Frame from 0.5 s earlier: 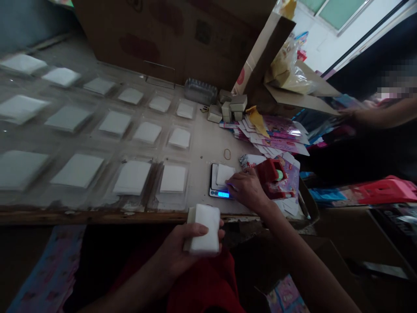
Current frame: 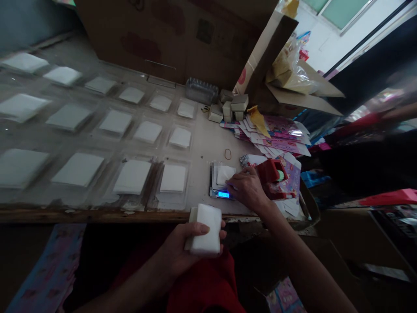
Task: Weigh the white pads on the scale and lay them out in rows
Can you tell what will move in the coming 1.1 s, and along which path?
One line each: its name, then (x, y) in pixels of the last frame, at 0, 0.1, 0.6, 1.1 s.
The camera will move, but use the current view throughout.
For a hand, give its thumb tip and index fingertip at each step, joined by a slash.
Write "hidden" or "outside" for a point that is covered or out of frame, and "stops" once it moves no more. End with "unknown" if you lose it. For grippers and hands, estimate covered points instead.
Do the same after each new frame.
thin white pad: (226, 176) (227, 176) (227, 174) (240, 164)
right hand: (229, 185)/(227, 186) (228, 185)/(228, 187) (230, 182)/(229, 184) (247, 168)/(243, 168)

